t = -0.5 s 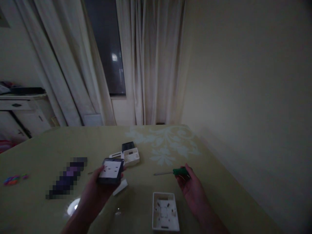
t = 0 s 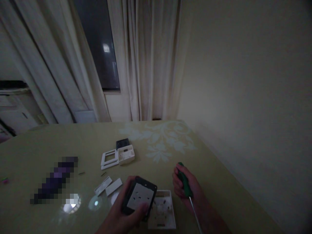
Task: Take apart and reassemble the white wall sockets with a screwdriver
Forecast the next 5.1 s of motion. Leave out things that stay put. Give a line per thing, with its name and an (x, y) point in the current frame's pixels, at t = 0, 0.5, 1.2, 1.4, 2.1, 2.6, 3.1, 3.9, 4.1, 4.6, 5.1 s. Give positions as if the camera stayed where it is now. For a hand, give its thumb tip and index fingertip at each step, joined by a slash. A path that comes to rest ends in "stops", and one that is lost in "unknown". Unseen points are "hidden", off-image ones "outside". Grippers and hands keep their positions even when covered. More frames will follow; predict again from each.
green-handled screwdriver: (188, 193) (181, 205) (182, 185) (176, 192) (173, 190) (184, 193) (182, 184) (187, 191) (188, 191) (186, 192) (180, 184)
white socket plate with dark rim: (140, 198) (156, 198) (162, 208) (160, 209) (162, 204) stops
small metal screw: (103, 174) (103, 174) (103, 174) (103, 174) (103, 174) (103, 173) (112, 169) (154, 197) (153, 199) hidden hidden
left hand: (146, 200)/(137, 181) (157, 226)/(147, 179) (159, 233)/(158, 191) outside/(158, 194) (163, 231)/(158, 190) (101, 172)/(101, 173) (113, 171)/(110, 174) (151, 197)/(155, 200) (151, 199)/(152, 204) (149, 209)/(157, 209) (149, 203)/(155, 205)
right hand: (176, 164)/(177, 175) (163, 189)/(165, 184) (170, 182)/(170, 186) (166, 192)/(173, 197) (166, 191)/(169, 191) (181, 162)/(177, 168) (184, 159)/(181, 166) (182, 160)/(180, 167) (183, 160)/(181, 168) (182, 160)/(179, 168) (189, 160)/(184, 163)

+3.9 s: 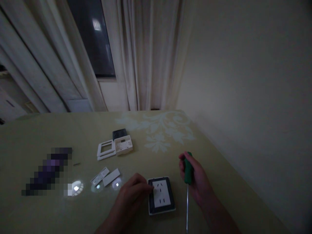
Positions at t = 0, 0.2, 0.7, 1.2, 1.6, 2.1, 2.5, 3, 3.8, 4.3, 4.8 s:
green-handled screwdriver: (188, 182) (189, 182) (186, 183) (181, 176) (175, 176) (175, 178) (175, 178) (159, 181) (147, 176) stops
white socket back box: (161, 198) (161, 198) (161, 198) (161, 198) (162, 198) (161, 198) (162, 196) (161, 198) (157, 195) (158, 194) (154, 192)
white socket plate with dark rim: (161, 194) (161, 194) (161, 194) (161, 194) (161, 194) (161, 195) (161, 193) (161, 194) (157, 190) (158, 190) (154, 187)
left hand: (151, 188)/(155, 190) (150, 190)/(152, 193) (148, 197)/(156, 197) (148, 192)/(154, 194) (153, 217)/(155, 178) (151, 214)/(157, 181) (153, 215)/(155, 181) (157, 208)/(156, 179) (155, 202)/(154, 178) (156, 202)/(154, 178) (152, 196)/(151, 175)
right hand: (183, 152)/(180, 159) (184, 152)/(181, 159) (184, 152)/(180, 159) (191, 152)/(185, 155) (185, 161)/(182, 159) (183, 165)/(181, 160) (181, 167)/(181, 157) (162, 188)/(151, 167) (150, 179)/(135, 164) (151, 177)/(137, 157) (151, 177)/(137, 162)

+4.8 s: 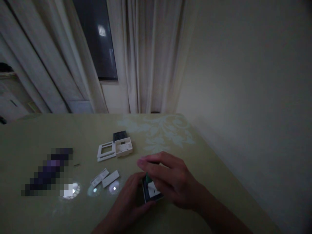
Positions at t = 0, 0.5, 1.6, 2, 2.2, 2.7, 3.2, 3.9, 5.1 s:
green-handled screwdriver: (149, 178) (147, 177) (148, 173) (145, 173) (146, 173) (147, 174) (146, 172) (149, 174) (147, 170)
right hand: (150, 178)/(137, 162) (150, 176)/(138, 160) (144, 177)/(137, 155) (146, 176)/(134, 159) (144, 178)/(136, 157) (152, 172)/(137, 160) (145, 180)/(137, 163) (149, 181)/(134, 165) (139, 179)/(136, 157)

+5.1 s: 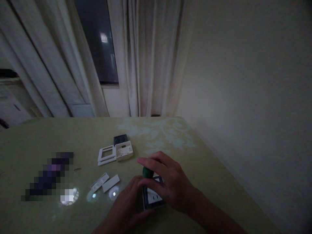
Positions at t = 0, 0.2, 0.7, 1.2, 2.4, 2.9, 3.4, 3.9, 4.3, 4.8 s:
green-handled screwdriver: (147, 174) (148, 174) (151, 170) (151, 175) (179, 160) (179, 161) (177, 161) (180, 160) (182, 161) (199, 174)
white socket back box: (154, 198) (154, 197) (154, 194) (155, 195) (156, 192) (156, 192) (156, 192) (156, 192) (156, 192) (159, 191)
small metal screw: (78, 169) (78, 169) (78, 169) (78, 169) hidden (88, 173) (101, 164) hidden hidden hidden
left hand: (148, 207)/(150, 183) (148, 209)/(150, 182) (150, 206)/(150, 180) (151, 205)/(152, 181) (90, 170)/(93, 170) (86, 170)/(88, 173) (100, 167)/(103, 168) (156, 180)/(160, 182) (156, 190)/(166, 190) (162, 193)/(163, 175)
right hand: (140, 183)/(136, 161) (145, 182)/(135, 163) (148, 173)/(146, 160) (143, 185)/(148, 170) (191, 161)/(192, 165) (191, 161)/(192, 164) (190, 161)/(190, 165) (193, 161)/(192, 165) (195, 162)/(194, 166) (204, 167)/(213, 160)

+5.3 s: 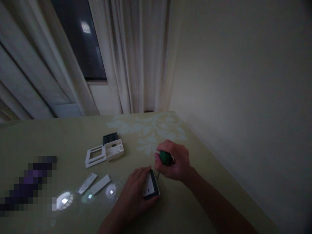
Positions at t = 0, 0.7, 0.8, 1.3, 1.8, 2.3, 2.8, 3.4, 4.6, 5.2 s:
green-handled screwdriver: (164, 159) (160, 155) (159, 156) (159, 157) (159, 156) (159, 156) (151, 161) (154, 160) (151, 160) (149, 160)
left hand: (154, 195)/(153, 168) (154, 196)/(153, 170) (154, 196)/(154, 170) (154, 197)/(154, 171) (154, 197)/(154, 171) (154, 197)/(154, 172) (155, 195)/(155, 175) (152, 192)/(152, 171) stops
right hand: (157, 154)/(157, 153) (153, 152)/(152, 149) (152, 153)/(151, 150) (152, 154)/(151, 151) (153, 153)/(151, 149) (153, 153)/(151, 150) (150, 166)/(137, 156) (146, 166)/(137, 143) (146, 164)/(136, 141) (146, 163)/(136, 140)

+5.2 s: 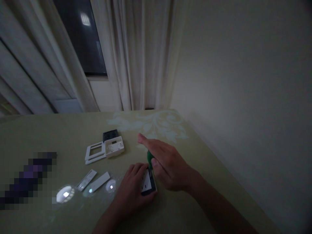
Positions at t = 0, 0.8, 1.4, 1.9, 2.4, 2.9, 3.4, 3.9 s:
right hand: (147, 162)/(137, 138) (146, 161)/(138, 149) (145, 163)/(135, 149) (144, 165)/(138, 154) (143, 166)/(135, 154) (145, 169)/(131, 156) (149, 158)/(140, 145) (150, 163)/(148, 149)

